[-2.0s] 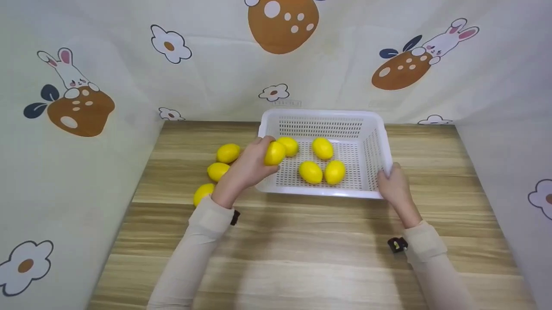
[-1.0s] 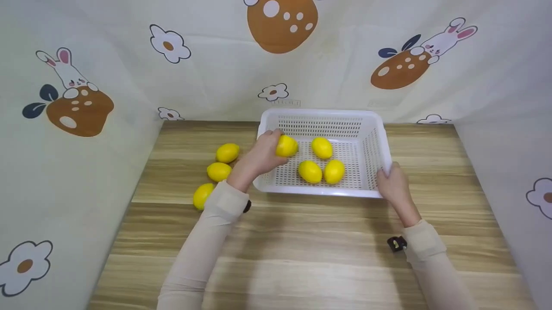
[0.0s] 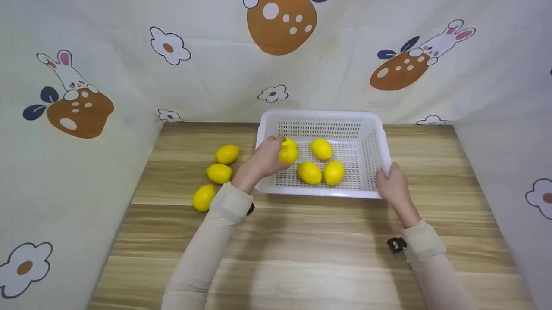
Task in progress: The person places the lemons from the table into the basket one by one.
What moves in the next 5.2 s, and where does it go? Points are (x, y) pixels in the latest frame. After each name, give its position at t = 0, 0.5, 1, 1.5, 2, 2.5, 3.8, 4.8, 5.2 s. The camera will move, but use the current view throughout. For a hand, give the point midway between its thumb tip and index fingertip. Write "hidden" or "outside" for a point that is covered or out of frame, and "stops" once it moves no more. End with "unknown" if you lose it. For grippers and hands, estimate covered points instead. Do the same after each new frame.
yellow lemon: (287, 155) (291, 180) stops
left hand: (285, 153) (285, 152) (279, 156) (273, 162) (262, 165) (249, 171) (211, 182) (203, 192) (206, 196)

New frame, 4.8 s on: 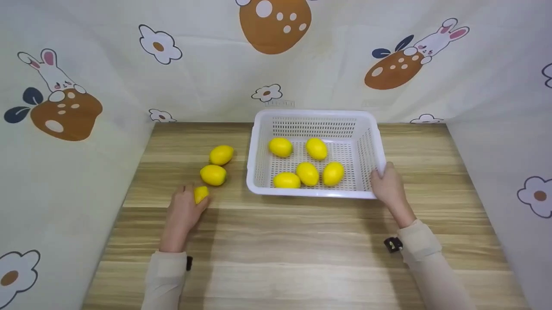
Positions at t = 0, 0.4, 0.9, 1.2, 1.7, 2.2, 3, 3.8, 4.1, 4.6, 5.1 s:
yellow lemon: (199, 195) (202, 197) (207, 198) (208, 200) (206, 198) (206, 195) (213, 191) (222, 182) (226, 178) (232, 172) (241, 167)
left hand: (197, 194) (200, 198) (206, 201) (207, 201) (205, 200) (205, 198) (212, 192) (224, 182) (227, 179) (234, 173) (243, 169)

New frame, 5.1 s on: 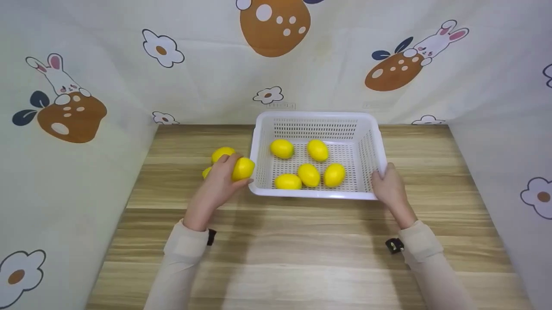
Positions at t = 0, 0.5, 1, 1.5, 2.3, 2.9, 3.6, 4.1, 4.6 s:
yellow lemon: (242, 169) (250, 164) (259, 162) (268, 157) (277, 153) (284, 153) (286, 165) stops
left hand: (244, 171) (253, 167) (262, 164) (270, 160) (277, 155) (285, 156) (287, 156) (287, 156) (284, 160)

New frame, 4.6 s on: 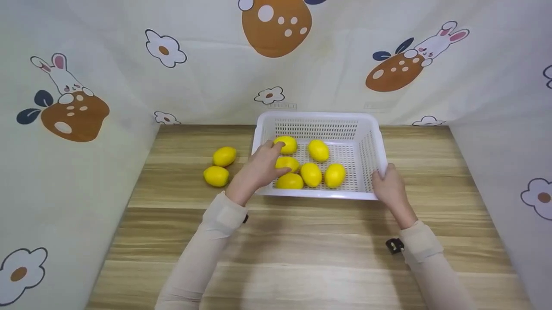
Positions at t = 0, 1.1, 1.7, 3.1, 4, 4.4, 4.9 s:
left hand: (284, 160) (265, 171) (254, 176) (224, 178) stops

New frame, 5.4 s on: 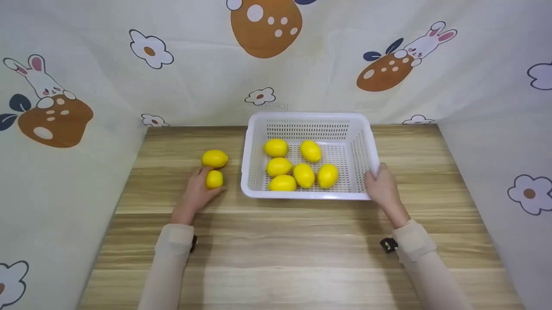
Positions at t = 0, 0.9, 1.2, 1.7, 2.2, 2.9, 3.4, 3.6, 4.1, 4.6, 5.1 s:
yellow lemon: (213, 179) (208, 181) (207, 180) (208, 177) (210, 174) (215, 169) (219, 164) (220, 163) (230, 159) (237, 153) (245, 150)
left hand: (215, 181) (211, 182) (209, 181) (210, 180) (213, 176) (218, 171) (221, 168) (224, 167) (232, 162) (241, 156) (247, 153)

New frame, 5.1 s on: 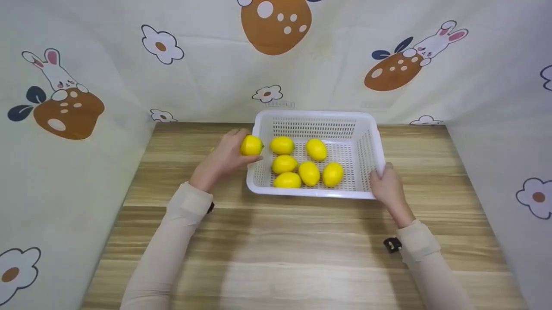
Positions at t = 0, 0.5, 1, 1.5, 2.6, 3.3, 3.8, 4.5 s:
yellow lemon: (251, 146) (260, 143) (267, 143) (275, 145) (284, 149) (297, 154) stops
left hand: (253, 149) (262, 146) (270, 147) (277, 148) (288, 152) (284, 154) (277, 157) (261, 161)

